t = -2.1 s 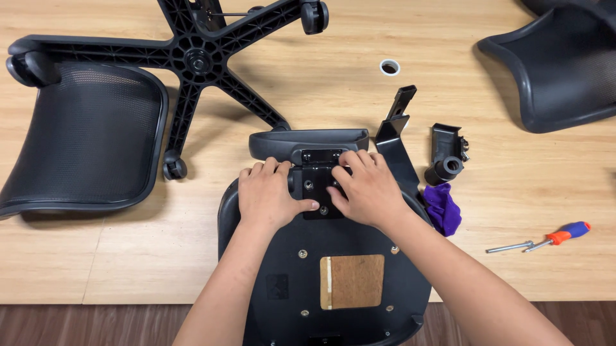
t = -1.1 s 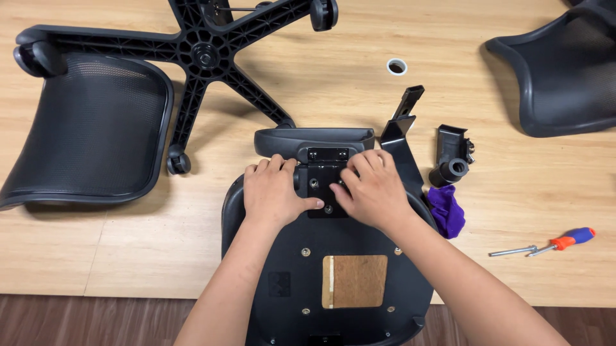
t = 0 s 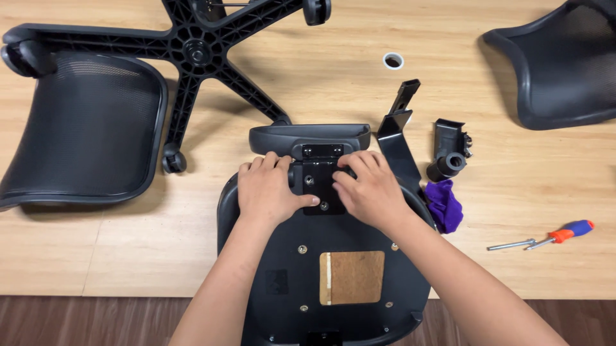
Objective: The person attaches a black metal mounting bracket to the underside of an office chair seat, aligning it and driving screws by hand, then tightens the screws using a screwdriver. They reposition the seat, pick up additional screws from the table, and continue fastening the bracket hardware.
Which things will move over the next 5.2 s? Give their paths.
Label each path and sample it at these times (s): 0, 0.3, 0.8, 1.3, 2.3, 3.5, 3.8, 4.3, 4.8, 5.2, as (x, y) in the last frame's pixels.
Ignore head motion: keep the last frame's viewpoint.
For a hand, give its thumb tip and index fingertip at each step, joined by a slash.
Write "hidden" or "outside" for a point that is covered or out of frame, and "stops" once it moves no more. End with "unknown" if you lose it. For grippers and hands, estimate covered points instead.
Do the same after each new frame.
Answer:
armrest with black metal bracket: (317, 154) (316, 154) (314, 155) (308, 151) (341, 148) stops
black plastic cover: (449, 136) (449, 136) (449, 136) (449, 136) (470, 131) (447, 132) stops
small dark screw: hidden hidden hidden hidden (481, 142) (485, 147) (481, 152) (486, 146) (366, 210) (347, 207)
small dark screw: hidden hidden hidden hidden hidden hidden hidden (440, 99) (347, 183) (335, 186)
left hand: (317, 205)/(285, 161) (317, 205)/(286, 162) (316, 204)/(287, 161) (313, 202)/(285, 158) (473, 116)/(472, 114) (470, 161)/(468, 158) (467, 155)/(468, 155) (433, 98)/(436, 93) (340, 192)/(344, 190) (333, 190)/(334, 187)
right hand: (335, 188)/(335, 176) (333, 183)/(339, 181) (334, 180)/(347, 177) (381, 179)/(388, 168) (493, 139)/(492, 138) (493, 147)/(492, 143) (491, 153)/(489, 149) (489, 147)/(494, 138) (367, 219)/(368, 206) (353, 217)/(352, 204)

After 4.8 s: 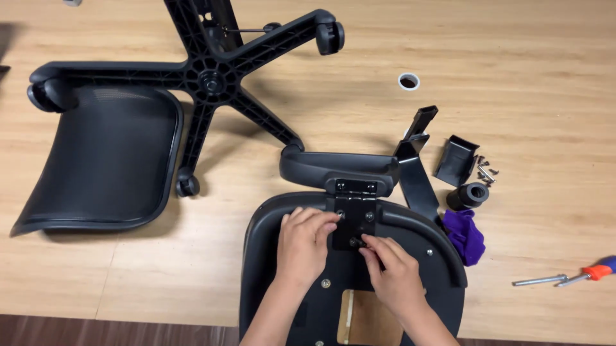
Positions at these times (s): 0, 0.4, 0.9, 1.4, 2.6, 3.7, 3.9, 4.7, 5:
armrest with black metal bracket: (346, 183) (346, 183) (346, 183) (327, 185) (319, 181) (316, 183) stops
small dark screw: (360, 240) (341, 239) (341, 243) (334, 242) (329, 241) hidden hidden hidden hidden
small dark screw: (340, 215) (328, 218) (325, 217) (314, 222) (310, 216) stops
left hand: (333, 224)/(337, 222) (326, 223)/(327, 219) (321, 209)/(322, 207) (308, 222)/(308, 217) (303, 217)/(303, 214) (303, 217)/(307, 202) stops
right hand: (361, 250)/(362, 236) (348, 248)/(345, 235) (345, 252)/(340, 241) (338, 254)/(333, 242) (327, 249)/(343, 238) (322, 242)/(346, 240) (321, 243)/(339, 237) (320, 245)/(330, 232) (323, 244)/(335, 234)

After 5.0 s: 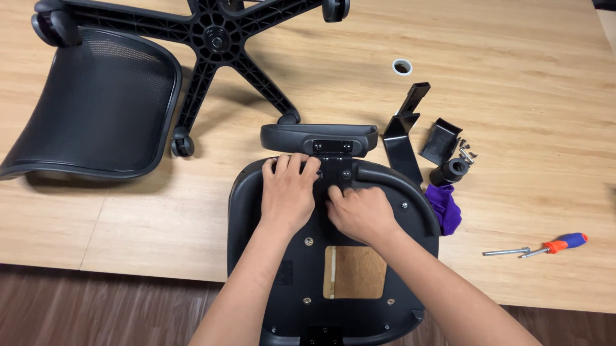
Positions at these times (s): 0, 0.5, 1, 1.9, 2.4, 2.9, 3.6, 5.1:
left hand: (313, 176)/(315, 164) (315, 178)/(319, 169) (316, 179)/(320, 174) (315, 173)/(315, 171) (305, 177)/(298, 152) (326, 201)/(300, 160) stops
right hand: (329, 206)/(341, 197) (328, 208)/(337, 199) (326, 203)/(345, 201) (322, 179)/(323, 170) (328, 178)/(328, 171) (328, 182)/(328, 175) (317, 176)/(334, 174) (319, 180)/(335, 176)

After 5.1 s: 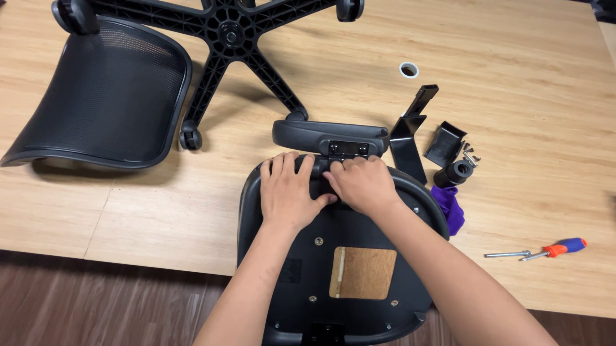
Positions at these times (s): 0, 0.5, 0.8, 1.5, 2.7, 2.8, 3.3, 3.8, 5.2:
right hand: (327, 178)/(343, 174) (327, 175)/(346, 173) (328, 174)/(346, 176) (327, 176)/(346, 179) (328, 176)/(344, 178) (327, 178)/(349, 183) (336, 203)/(353, 200) (334, 203)/(344, 197) (344, 206)/(352, 212)

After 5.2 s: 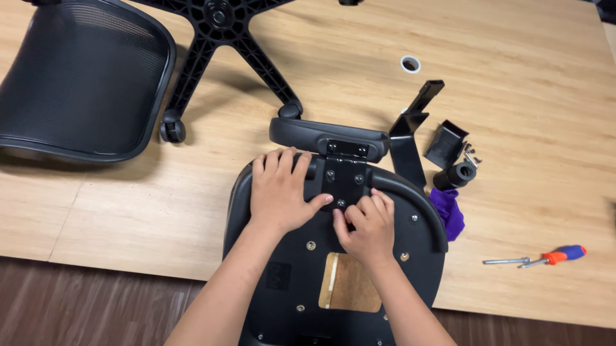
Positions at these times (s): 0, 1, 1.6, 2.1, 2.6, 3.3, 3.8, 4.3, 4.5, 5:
blue and grey screwdriver: hidden hidden (446, 215) (458, 165) (363, 158) (352, 167) (346, 181) (345, 180) (348, 177) (349, 185)
left hand: (330, 200)/(306, 155) (330, 199)/(305, 155) (335, 199)/(309, 154) (323, 186)/(311, 152) (336, 177)/(335, 172) (336, 178)/(338, 174) (337, 181)/(342, 171) (338, 179)/(345, 167) (344, 187)/(354, 170) (344, 191)/(354, 174)
right hand: (341, 208)/(350, 215) (468, 205)/(466, 209) (446, 234)/(449, 224) (425, 178)/(447, 155) (347, 170)/(360, 154) (363, 186)/(350, 139) (353, 216)/(344, 175) (361, 220)/(353, 172) (352, 200)/(361, 171) (342, 208)/(371, 177)

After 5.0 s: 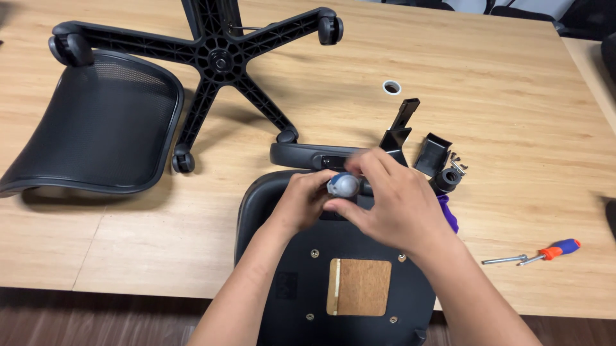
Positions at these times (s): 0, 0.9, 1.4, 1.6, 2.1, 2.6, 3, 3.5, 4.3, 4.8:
blue and grey screwdriver: (341, 185) (342, 189) (358, 204) (358, 205) (362, 211) (363, 219) (347, 214) (348, 211) (380, 179) (383, 175)
left hand: (338, 195)/(345, 178) (338, 194)/(346, 182) (353, 212)/(364, 198) (353, 213)/(360, 201) (354, 219)/(360, 201) (347, 218)/(355, 209) (346, 221)/(349, 212) (346, 219)/(349, 210) (369, 190)/(376, 179) (371, 187)/(372, 181)
right hand: (335, 202)/(357, 175) (329, 204)/(355, 172) (359, 219)/(353, 187) (360, 220)/(354, 189) (360, 232)/(385, 205) (344, 248)/(356, 194) (338, 232)/(344, 205) (347, 238)/(342, 200) (381, 193)/(387, 155) (390, 184)/(387, 150)

